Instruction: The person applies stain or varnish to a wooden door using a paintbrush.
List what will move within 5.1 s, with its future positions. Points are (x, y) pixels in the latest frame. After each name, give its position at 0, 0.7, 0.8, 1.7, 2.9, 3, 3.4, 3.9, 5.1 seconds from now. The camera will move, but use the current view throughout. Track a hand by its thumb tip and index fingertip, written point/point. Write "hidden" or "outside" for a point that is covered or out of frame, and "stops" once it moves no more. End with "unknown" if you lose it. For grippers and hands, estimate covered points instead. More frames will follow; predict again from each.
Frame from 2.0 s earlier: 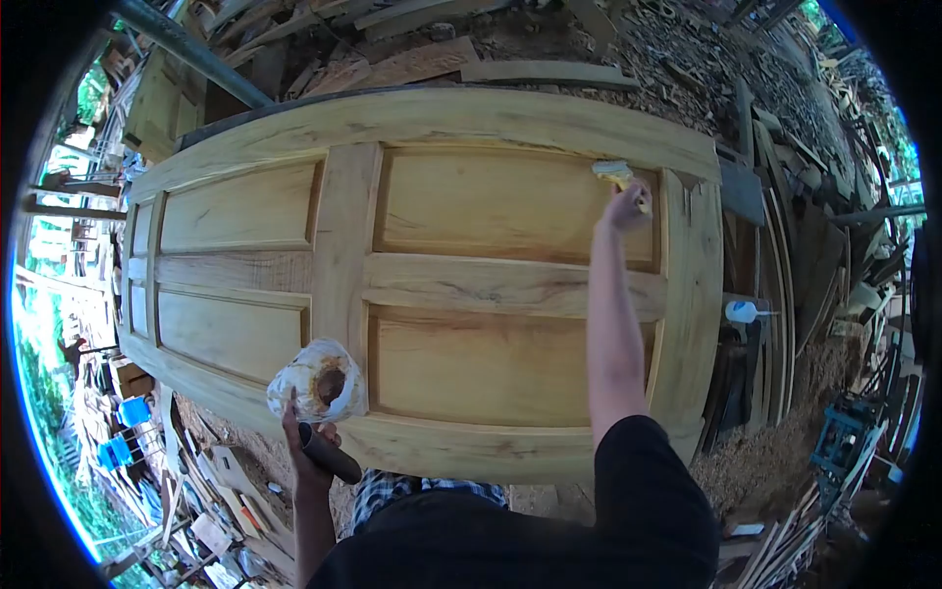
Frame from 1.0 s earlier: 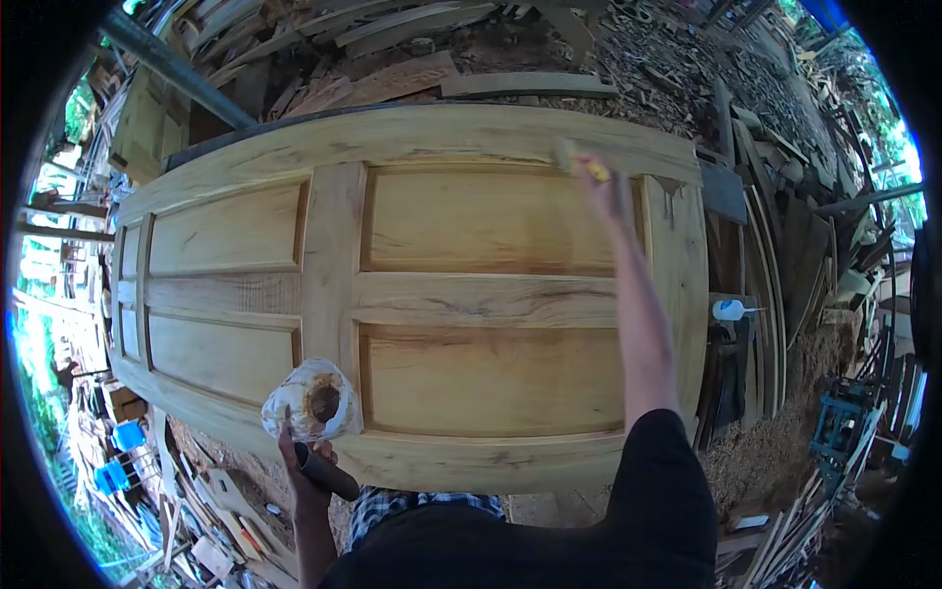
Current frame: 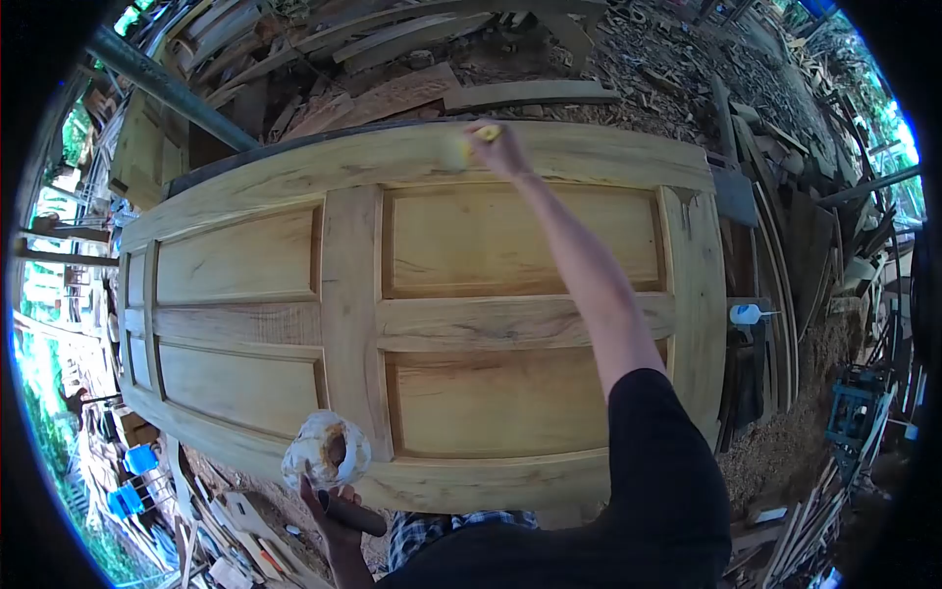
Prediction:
yellow-handled paintbrush: (477, 140) (703, 134) (584, 113) (589, 80) (416, 126) (378, 168) (414, 248) (457, 337) (411, 275)
white plastic-wrapped stain container: (327, 452) (347, 431) (351, 425) (342, 429) (310, 465) (308, 461) (282, 444) (240, 447) (270, 464)
dark sandpaper roll: (352, 514) (367, 498) (371, 494) (369, 495) (343, 520) (338, 518) (296, 501) (256, 498) (287, 520)
left hand: (299, 482)/(321, 472) (313, 457)/(338, 459) (316, 450)/(339, 448) (317, 455)/(345, 449) (289, 496)/(311, 483) (286, 495)/(307, 479) (253, 468)/(281, 461) (218, 466)/(241, 457) (243, 486)/(269, 478)
right hand: (464, 135)/(461, 133) (689, 129)/(693, 122) (596, 108)/(592, 106) (600, 74)/(600, 72) (419, 112)/(415, 115) (394, 134)/(391, 139) (422, 235)/(425, 233) (463, 333)/(468, 322) (419, 265)/(420, 260)

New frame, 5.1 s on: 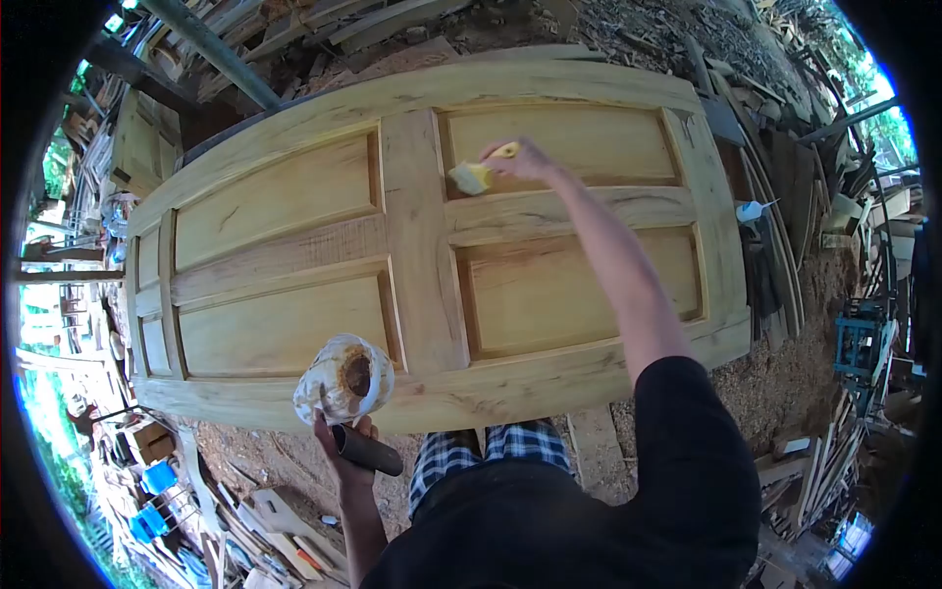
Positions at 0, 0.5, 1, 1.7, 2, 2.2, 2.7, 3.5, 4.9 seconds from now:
yellow-handled paintbrush: (483, 169) (545, 170) (594, 164) (688, 173) (705, 170) (682, 167) (694, 161) (695, 163) (519, 163)
white plastic-wrapped stain container: (344, 380) (377, 358) (416, 334) (451, 335) (472, 334) (471, 337) (465, 340) (453, 343) (414, 349)
dark sandpaper roll: (367, 449) (396, 433) (427, 415) (458, 415) (479, 414) (481, 419) (480, 421) (472, 421) (437, 420)
left hand: (311, 414)/(342, 402) (337, 393)/(359, 371) (374, 362)/(406, 360) (409, 363)/(432, 355) (435, 360)/(456, 357) (435, 365)/(454, 358) (433, 369)/(448, 360) (420, 377)/(431, 364) (382, 381)/(410, 371)
right hand: (492, 158)/(489, 156) (560, 166)/(558, 163) (602, 155)/(604, 158) (685, 170)/(687, 168) (698, 161)/(697, 160) (696, 154)/(692, 156) (711, 151)/(702, 156) (691, 147)/(693, 154) (506, 146)/(520, 160)

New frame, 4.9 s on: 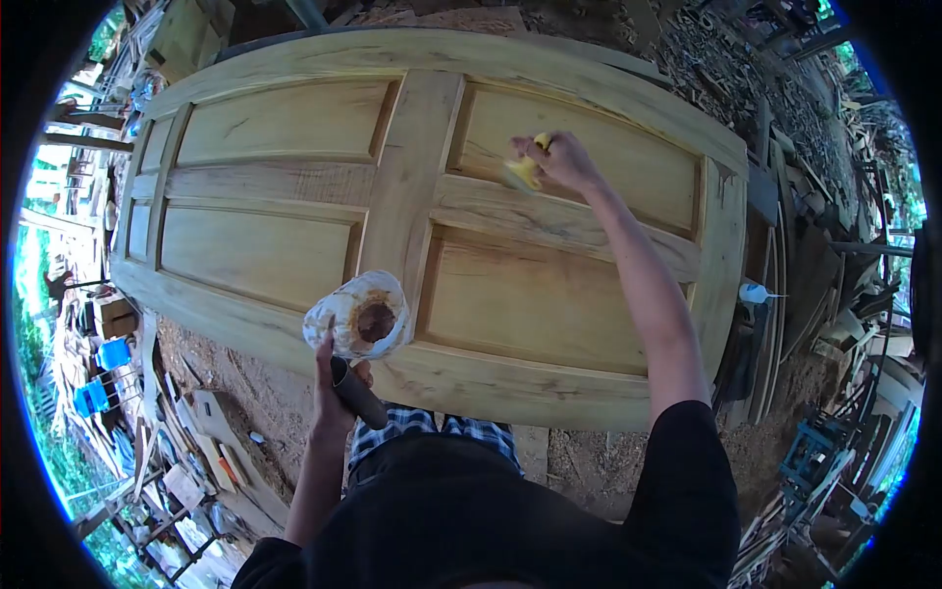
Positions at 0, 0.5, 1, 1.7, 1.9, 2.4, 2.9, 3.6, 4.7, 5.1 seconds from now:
yellow-handled paintbrush: (530, 162) (484, 114) (512, 136) (491, 149) (474, 158) (484, 130) (488, 173) (494, 169) (440, 233) (404, 308)
white plastic-wrapped stain container: (358, 317) (286, 293) (273, 294) (264, 288) (262, 290) (258, 286) (270, 278) (271, 271) stops
dark sandpaper roll: (358, 393) (289, 361) (274, 358) (263, 353) (262, 353) (258, 349) (266, 341) (266, 335) (262, 336) (259, 337)
left hand: (316, 340)/(349, 336) (256, 314)/(288, 312) (242, 314)/(272, 311) (233, 307)/(265, 304) (231, 310)/(261, 308) (227, 307)/(259, 305) (236, 296)/(269, 298) (237, 291)/(268, 290) (234, 290)/(263, 290) (230, 291)/(260, 285)
right hand: (521, 140)/(533, 159) (490, 87)/(492, 102) (506, 106)/(514, 129) (460, 138)/(485, 145) (446, 153)/(472, 153) (493, 102)/(496, 119) (520, 142)/(510, 162) (530, 151)/(521, 162) (454, 229)/(457, 225) (416, 316)/(415, 308)

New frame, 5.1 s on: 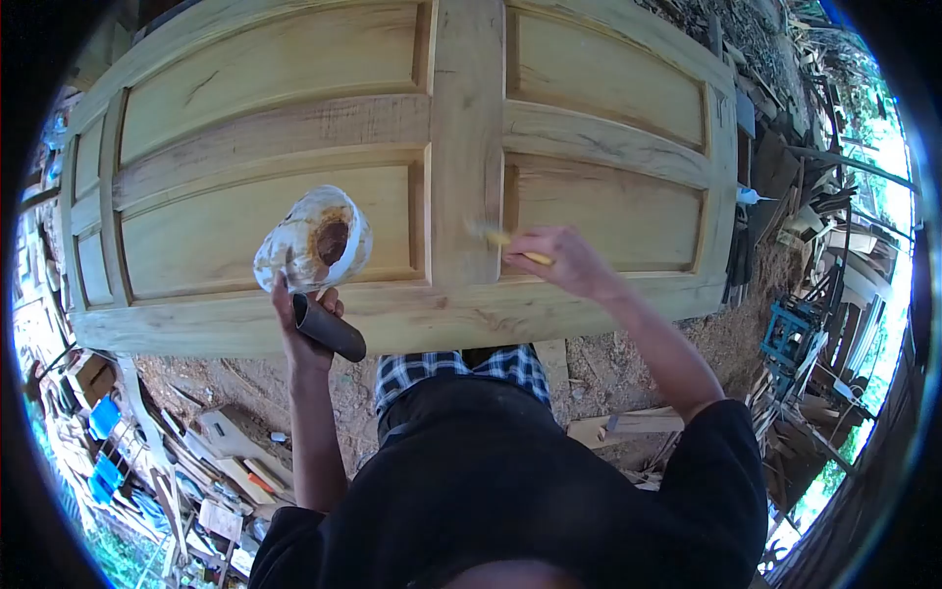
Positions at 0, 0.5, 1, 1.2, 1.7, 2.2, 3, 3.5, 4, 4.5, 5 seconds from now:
yellow-handled paintbrush: (506, 241) (490, 350) (462, 366) (524, 314) (614, 317) (616, 276) (530, 274) (600, 289) (585, 260) (710, 236) (716, 302)
white plastic-wrapped stain container: (313, 240) (309, 282) (377, 361) (418, 379) (438, 378) (375, 334) (362, 318) (393, 317) (391, 307) (482, 319) (632, 258)
dark sandpaper roll: (328, 328) (342, 364) (407, 428) (435, 440) (448, 438) (409, 402) (402, 390) (418, 395) (403, 386) (484, 401) (609, 347)
left hand: (272, 283)/(303, 262) (277, 331)/(306, 302) (347, 418)/(368, 377) (384, 432)/(410, 395) (406, 434)/(426, 391) (344, 393)/(368, 351) (332, 375)/(350, 331) (351, 374)/(381, 335) (358, 370)/(367, 313) (450, 377)/(461, 333) (632, 296)/(612, 266)
right hand: (523, 247)/(518, 239) (508, 342)/(501, 341) (463, 368)/(462, 360) (535, 318)/(532, 310) (630, 321)/(626, 315) (631, 275)/(622, 268) (542, 255)/(534, 255) (604, 287)/(602, 284) (588, 268)/(588, 257) (715, 230)/(713, 228) (723, 290)/(720, 290)

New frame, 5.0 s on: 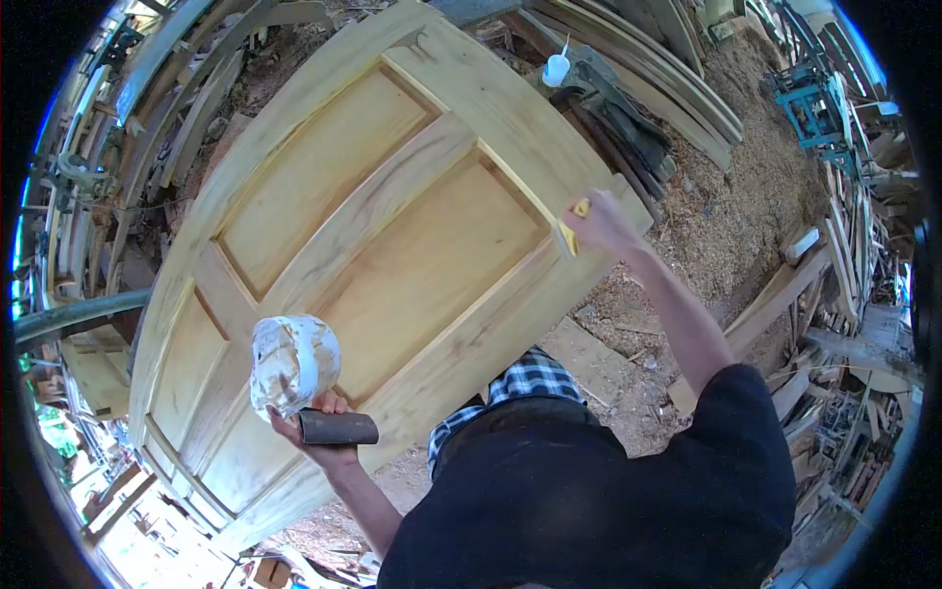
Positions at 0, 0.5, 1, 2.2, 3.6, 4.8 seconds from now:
yellow-handled paintbrush: (573, 225) (550, 252) (531, 249) (399, 385) (619, 162) (555, 210)
white plastic-wrapped stain container: (294, 365) (296, 363) (301, 423) (339, 536) (391, 397) (367, 523)
dark sandpaper roll: (339, 428) (339, 426) (358, 472) (389, 553) (458, 444) (425, 529)
left hand: (267, 410)/(294, 378) (266, 411)/(298, 377) (289, 476)/(303, 439) (346, 569)/(344, 541) (386, 457)/(387, 415) (380, 557)/(380, 528)
right hand: (562, 207)/(568, 208) (557, 250)/(553, 244) (527, 265)/(519, 260) (396, 376)/(396, 370) (617, 156)/(615, 150) (544, 214)/(544, 215)

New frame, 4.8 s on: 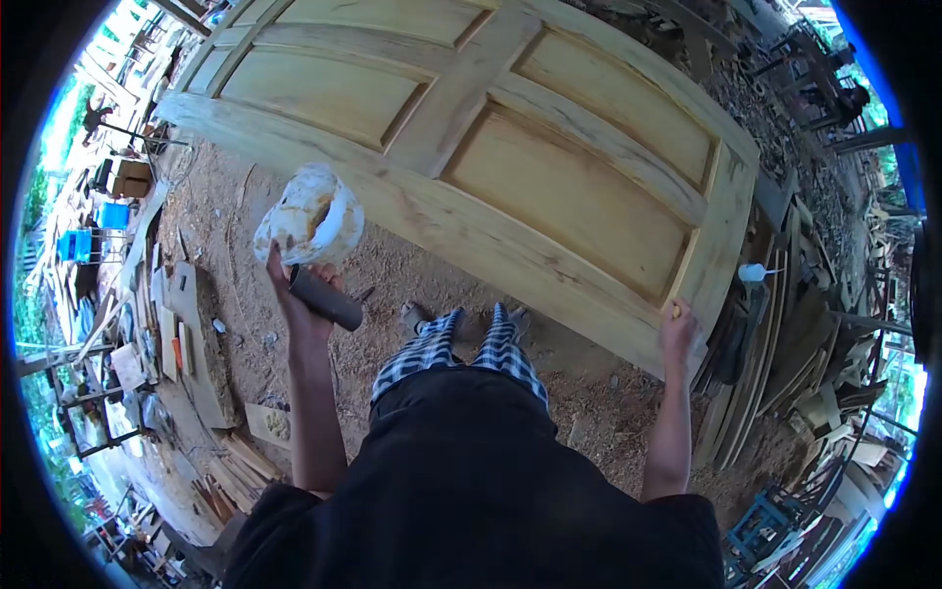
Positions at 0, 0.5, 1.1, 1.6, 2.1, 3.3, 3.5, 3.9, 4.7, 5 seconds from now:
yellow-handled paintbrush: (676, 311) (461, 247) (627, 261) (488, 172) (449, 153) (447, 156) (418, 117) (350, 206) (333, 201) (339, 153)
white plastic-wrapped stain container: (311, 219) (252, 232) (264, 230) (271, 260) (252, 280) (234, 274) (233, 282) (221, 288) (210, 275) (214, 248)
dark sandpaper roll: (325, 297) (261, 299) (279, 302) (314, 330) (298, 340) (273, 331) (273, 337) (258, 337) (237, 325) (228, 301)
left hand: (266, 250)/(303, 241) (216, 262)/(245, 249) (224, 261)/(255, 245) (241, 306)/(271, 282) (231, 328)/(259, 301) (215, 316)/(242, 295) (215, 324)/(241, 303) (202, 329)/(230, 307) (189, 308)/(220, 295) (185, 275)/(217, 264)
right hand: (669, 303)/(667, 304) (469, 247)/(472, 247) (615, 266)/(617, 262) (485, 180)/(483, 177) (446, 148)/(448, 144) (442, 155)/(440, 153) (412, 117)/(411, 114) (356, 194)/(354, 194) (325, 206)/(331, 200) (337, 153)/(340, 157)

